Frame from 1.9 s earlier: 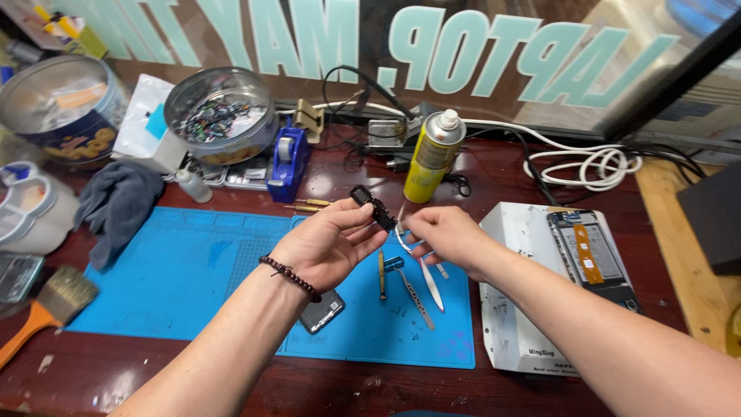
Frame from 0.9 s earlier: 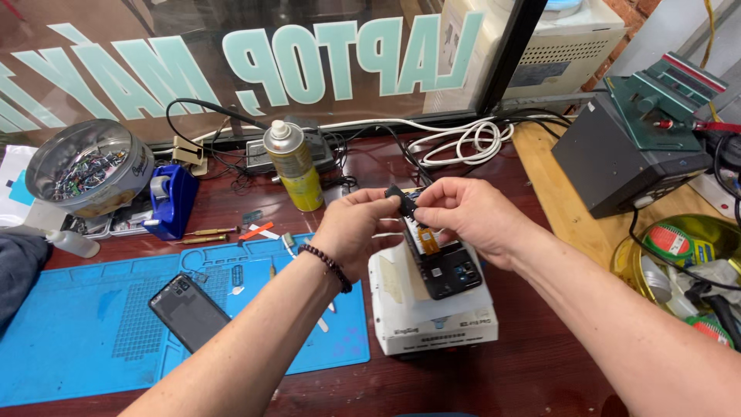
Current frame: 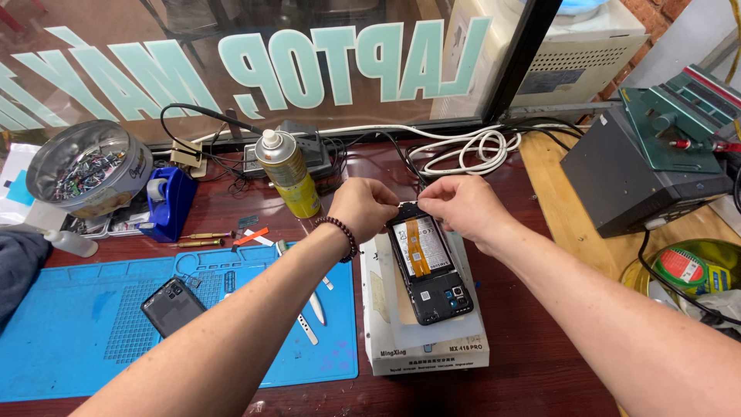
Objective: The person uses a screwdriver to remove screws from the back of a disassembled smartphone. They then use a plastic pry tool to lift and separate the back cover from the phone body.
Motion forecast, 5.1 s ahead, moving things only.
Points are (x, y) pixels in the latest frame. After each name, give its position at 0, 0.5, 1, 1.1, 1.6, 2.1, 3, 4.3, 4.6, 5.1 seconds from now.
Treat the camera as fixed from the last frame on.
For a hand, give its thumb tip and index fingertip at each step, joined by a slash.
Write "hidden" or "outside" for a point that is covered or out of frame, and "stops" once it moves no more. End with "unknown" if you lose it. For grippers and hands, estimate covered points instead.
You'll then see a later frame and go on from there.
small black plastic speaker cover: (406, 211) (410, 212) (413, 213) (411, 214) (408, 214) (405, 215) (406, 220) (407, 213) (352, 203) (410, 256)
opened smartphone with exposed battery: (426, 261) (426, 261) (426, 261) (426, 261) (426, 261) (426, 261) (426, 261) (427, 268) (413, 198) (421, 213)
left hand: (395, 210)/(397, 205) (399, 213)/(399, 213) (402, 224)/(393, 216) (400, 226)/(393, 214) (396, 227)/(391, 217) (391, 225)/(385, 219) (392, 221)/(387, 219) (395, 209)/(398, 213) (348, 204)/(356, 199) (398, 236)/(389, 214)
right hand: (420, 205)/(420, 203) (423, 214)/(423, 203) (425, 219)/(423, 207) (424, 217)/(422, 206) (422, 219)/(420, 207) (422, 220)/(419, 209) (422, 221)/(422, 213) (443, 238)/(442, 240) (486, 191)/(466, 216) (423, 230)/(417, 220)

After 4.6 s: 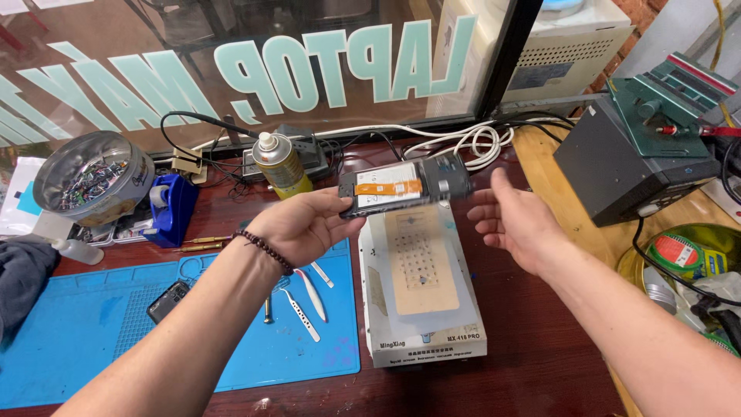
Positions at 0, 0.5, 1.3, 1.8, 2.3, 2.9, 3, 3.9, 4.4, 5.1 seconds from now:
small black plastic speaker cover: (347, 195) (406, 244) (418, 276) (429, 278) (432, 285) stops
opened smartphone with exposed battery: (404, 184) (413, 198) (410, 235) (416, 235) (417, 245) stops
gold precision screwdriver: (267, 306) (267, 306) (267, 306) (267, 306) (276, 293) (378, 221) (408, 213) (473, 220) (465, 228) (425, 198)
left hand: (346, 198)/(354, 194) (396, 227)/(387, 207) (391, 255)/(377, 244) (361, 249)/(356, 251) (287, 289)/(277, 296) (379, 236)/(382, 232) (380, 244)/(382, 239) (369, 244)/(369, 245) (379, 251)/(378, 252) (377, 212)/(385, 208)
right hand: (482, 179)/(464, 205) (419, 219)/(414, 210) (426, 247)/(431, 218) (431, 246)/(431, 219) (382, 222)/(386, 206) (442, 196)/(431, 201) (473, 174)/(455, 187) (503, 178)/(484, 196) (499, 188)/(483, 204) (438, 172)/(466, 121)

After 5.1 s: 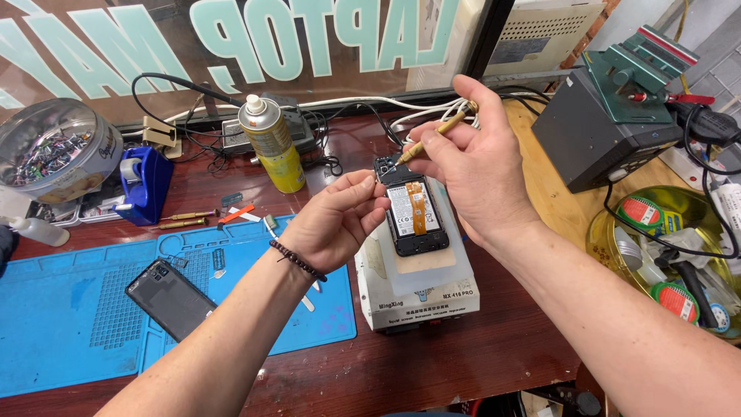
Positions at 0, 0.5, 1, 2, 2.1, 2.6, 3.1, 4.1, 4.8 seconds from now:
gold precision screwdriver: (431, 138) (423, 140) (419, 142) (387, 131) (388, 132) (380, 134) (381, 144) (374, 144) (434, 160)
left hand: (365, 178)/(373, 175) (368, 176)/(373, 173) (368, 178)/(372, 175) (357, 202)/(379, 136) (359, 204)/(377, 138) (391, 195)/(380, 168) (394, 197)/(384, 171) (387, 197)/(380, 171) (367, 226)/(369, 218)
right hand: (428, 132)/(453, 84) (423, 132)/(445, 89) (416, 137)/(435, 92) (387, 146)/(379, 114) (388, 148)/(379, 115) (373, 146)/(370, 133) (388, 149)/(378, 143) (379, 151)/(368, 137) (439, 159)/(435, 143)

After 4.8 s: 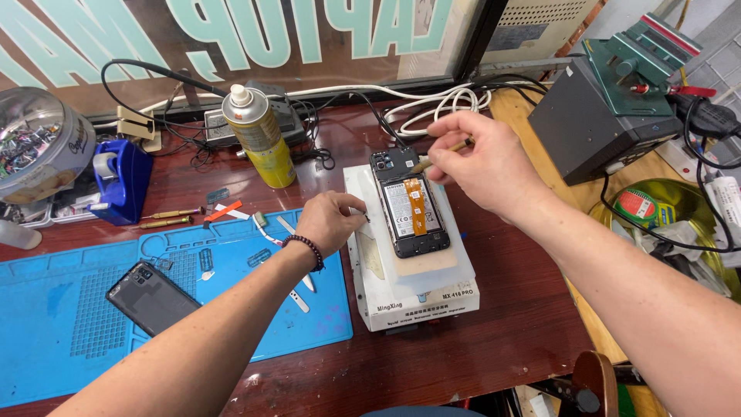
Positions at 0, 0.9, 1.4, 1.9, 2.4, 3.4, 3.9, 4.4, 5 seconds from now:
gold precision screwdriver: (435, 158) (445, 165) (447, 166) (443, 168) (440, 164) (422, 134) (412, 116) (382, 113) (381, 117)
left hand: (360, 221)/(362, 212) (370, 203)/(368, 201) (371, 207)/(370, 203) (365, 209)/(369, 198) (362, 205)/(364, 200) (354, 149)/(364, 134) (365, 145)/(371, 128) (345, 171)/(375, 97) (359, 169)/(345, 134)
right hand: (437, 153)/(431, 135) (445, 158)/(445, 137) (446, 160)/(446, 139) (443, 161)/(439, 148) (437, 158)/(438, 139) (418, 121)/(418, 97) (409, 111)/(401, 81) (378, 108)/(366, 88) (377, 117)/(369, 102)

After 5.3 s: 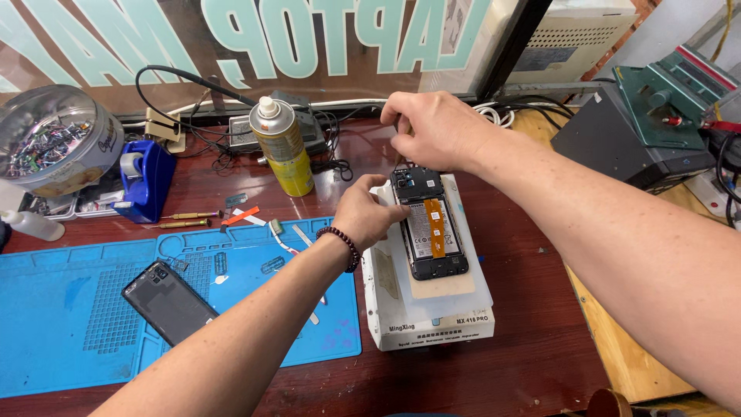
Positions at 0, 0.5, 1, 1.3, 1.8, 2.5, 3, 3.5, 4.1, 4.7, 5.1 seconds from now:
gold precision screwdriver: (404, 137) (403, 136) (406, 133) (437, 146) (458, 166) (466, 169) (464, 158) (491, 180) (482, 172) (469, 165) (470, 162)
left hand: (407, 212)/(384, 182) (408, 212)/(390, 182) (409, 213)/(390, 181) (367, 206)/(369, 204) (383, 236)/(381, 235) (375, 210)/(369, 197) (398, 192)/(391, 171) (408, 210)/(416, 186) (404, 183)/(404, 165) (401, 169)/(410, 153) (403, 166)/(413, 149)
right hand: (407, 135)/(390, 122) (404, 134)/(394, 122) (400, 137)/(398, 114) (432, 141)/(431, 123) (452, 160)/(450, 144) (461, 163)/(460, 146) (462, 150)/(463, 131) (488, 173)/(490, 155) (480, 165)/(481, 143) (469, 155)/(470, 131) (473, 153)/(473, 131)

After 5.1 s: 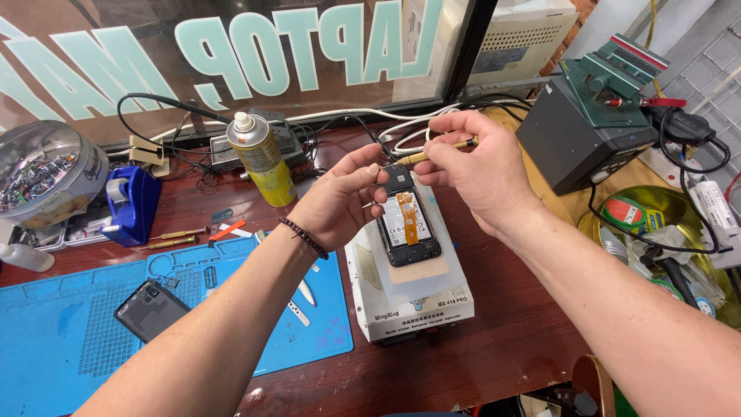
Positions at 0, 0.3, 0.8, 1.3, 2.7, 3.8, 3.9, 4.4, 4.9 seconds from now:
gold precision screwdriver: (430, 153) (431, 152) (434, 146) (425, 152) (416, 152) (416, 140) (416, 141) (417, 141) (413, 130)
left hand: (372, 165)/(381, 149) (373, 165)/(381, 150) (393, 170)/(398, 147) (390, 195)/(421, 146) (383, 210)/(380, 211) (368, 165)/(370, 153) (367, 166)/(370, 154) (372, 164)/(373, 155) (381, 164)/(396, 130)
right hand: (430, 144)/(429, 125) (430, 143)/(431, 124) (426, 146)/(419, 118) (426, 151)/(411, 133) (414, 151)/(409, 143) (410, 131)/(405, 109) (411, 131)/(408, 108) (415, 135)/(405, 110) (411, 118)/(403, 102)

